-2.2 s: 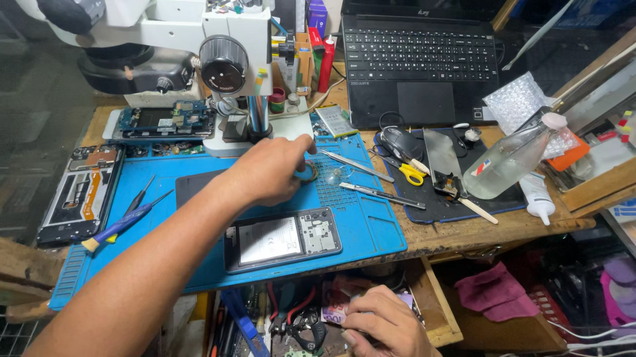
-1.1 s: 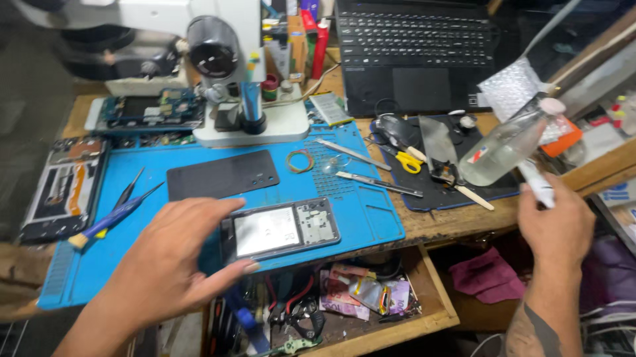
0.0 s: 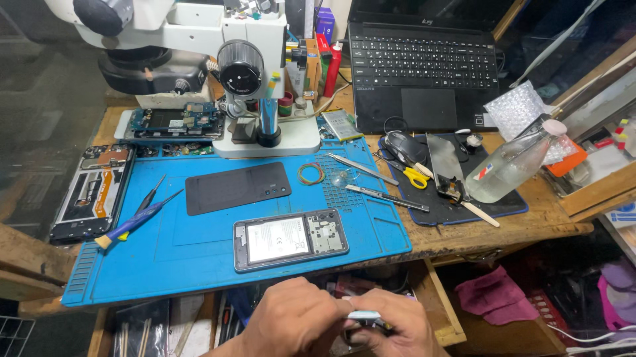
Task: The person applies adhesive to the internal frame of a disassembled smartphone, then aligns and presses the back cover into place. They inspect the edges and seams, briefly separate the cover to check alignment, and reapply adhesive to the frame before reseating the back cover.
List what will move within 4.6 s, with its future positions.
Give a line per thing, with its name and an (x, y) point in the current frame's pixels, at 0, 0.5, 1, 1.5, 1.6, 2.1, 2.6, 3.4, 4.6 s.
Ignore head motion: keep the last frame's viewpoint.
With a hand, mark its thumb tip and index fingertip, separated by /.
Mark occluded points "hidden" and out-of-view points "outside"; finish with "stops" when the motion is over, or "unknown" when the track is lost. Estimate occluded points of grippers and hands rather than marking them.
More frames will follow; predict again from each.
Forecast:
B-7000 glue tube: (365, 321) (362, 337) (346, 332) (370, 341) (362, 335) (369, 311) (368, 306) (368, 297) (376, 288)
small white glue cap: hidden hidden hidden hidden hidden hidden (314, 318) (310, 302) (312, 313)
left hand: (345, 322)/(348, 307) (336, 322)/(344, 313) (324, 332)/(326, 320) (329, 333)/(339, 319) (324, 332)/(336, 310) (309, 321)/(303, 316) (322, 329)/(315, 308) (320, 310)/(312, 296) (322, 317)/(304, 320)
right hand: (351, 336)/(350, 309) (356, 337)/(351, 313) (346, 341)/(343, 317) (361, 344)/(340, 317) (384, 345)/(351, 316) (406, 306)/(361, 299) (403, 296)/(359, 291) (406, 293)/(360, 278) (413, 267)/(373, 264)

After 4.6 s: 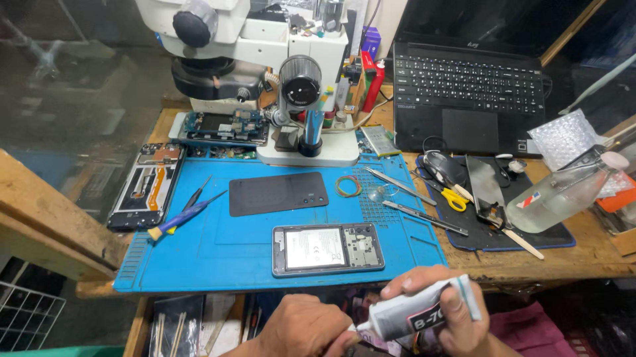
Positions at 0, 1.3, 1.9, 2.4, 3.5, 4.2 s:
B-7000 glue tube: (419, 310) (295, 215) (290, 214) stops
left hand: (356, 333)/(338, 334) (341, 338)/(322, 345) (355, 338)/(316, 326) (357, 341)/(316, 325) (358, 338)/(314, 324) (357, 334)/(315, 320)
right hand: (456, 294)/(411, 285) (293, 183)/(281, 203) (287, 184)/(276, 204) stops

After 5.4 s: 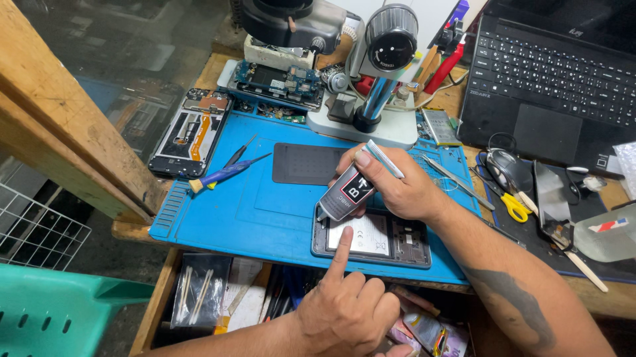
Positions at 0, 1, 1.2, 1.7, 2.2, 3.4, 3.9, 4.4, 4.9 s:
B-7000 glue tube: (353, 188) (355, 183) (355, 183) (357, 180) (357, 178) (367, 177) (373, 178) (386, 184) (396, 186)
left hand: (413, 344)/(364, 317) (395, 338)/(377, 338) (395, 337)/(379, 339) (393, 340)/(378, 340) (393, 339)/(378, 340) (392, 343)/(378, 343) (391, 343)/(378, 343) (391, 347)/(376, 349) (392, 347)/(376, 349)
right hand: (361, 154)/(343, 172) (363, 149)/(344, 167) (364, 148)/(345, 166) (365, 145)/(347, 164) (367, 143)/(348, 162) (379, 145)/(360, 162) (386, 147)/(366, 164) (398, 151)/(378, 169) (411, 153)/(388, 173)

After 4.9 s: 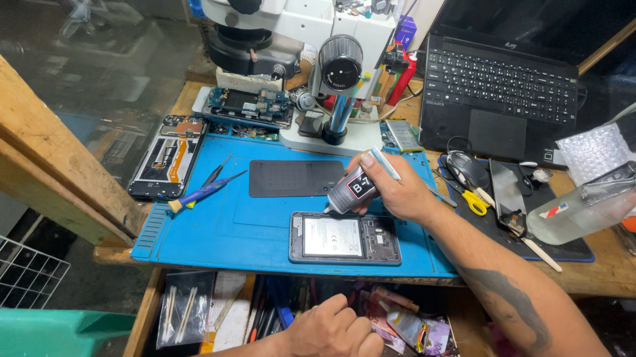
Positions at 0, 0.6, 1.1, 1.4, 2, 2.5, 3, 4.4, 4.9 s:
B-7000 glue tube: (357, 186) (370, 189) (384, 192) (389, 194) (406, 194) (420, 197) (434, 199) (445, 221) (448, 232)
right hand: (366, 155)/(350, 175) (380, 160)/(363, 178) (394, 162)/(376, 180) (401, 163)/(381, 180) (418, 166)/(398, 182) (434, 169)/(413, 187) (450, 171)/(426, 189) (459, 193)/(436, 208) (462, 204)/(438, 218)

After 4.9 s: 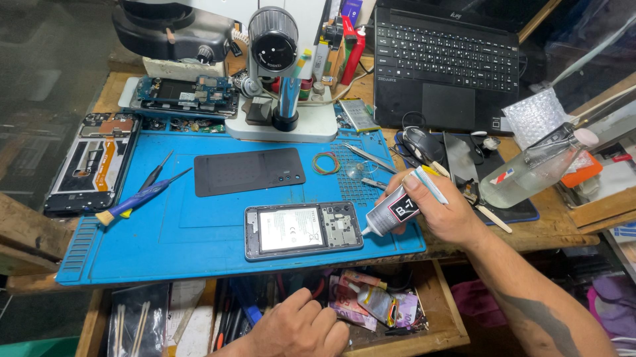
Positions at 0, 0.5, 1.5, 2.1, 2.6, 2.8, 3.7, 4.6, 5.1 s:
B-7000 glue tube: (399, 207) (401, 214) (370, 215) (343, 214) (320, 214) (312, 213) (260, 211) (260, 213) (298, 306)
left hand: (333, 328)/(314, 338) (334, 329)/(314, 337) (330, 336)/(314, 340) (330, 337)/(311, 343) (328, 336)/(309, 340) (328, 337)/(308, 340) (324, 333)/(306, 335) (323, 345)/(303, 329) (305, 311)/(277, 298)
right hand: (410, 178)/(390, 194) (413, 185)/(392, 199) (377, 183)/(361, 204) (347, 181)/(335, 201) (322, 179)/(312, 200) (314, 179)/(304, 201) (255, 177)/(251, 199) (266, 217)/(259, 192) (340, 337)/(331, 336)

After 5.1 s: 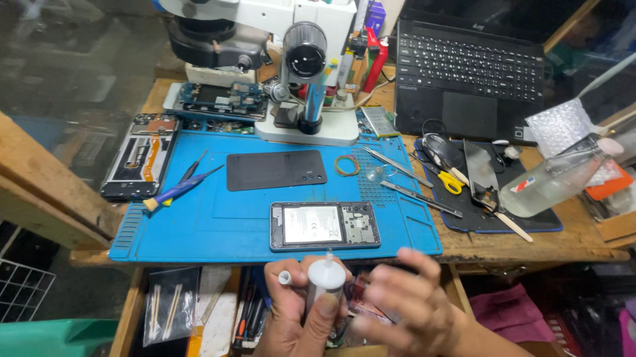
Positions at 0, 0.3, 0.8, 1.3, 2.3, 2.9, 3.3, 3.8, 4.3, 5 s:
B-7000 glue tube: (325, 290) (341, 308) (338, 308) (287, 328) hidden (355, 329) (352, 327) outside (364, 349) (452, 185)
small white glue cap: (284, 278) (314, 299) (326, 335) hidden hidden (378, 290) (374, 292) hidden hidden (430, 155)
left hand: (331, 295)/(306, 281) (357, 322)/(328, 299) (354, 322)/(322, 313) (308, 323)/(302, 306) (374, 348)/(366, 317) (357, 330)/(367, 296) (356, 330)/(366, 296) outside/(361, 327) (360, 329)/(351, 321) (286, 184)/(269, 141)
right hand: (364, 322)/(357, 316) (366, 347)/(366, 275) (387, 322)/(413, 277) unknown

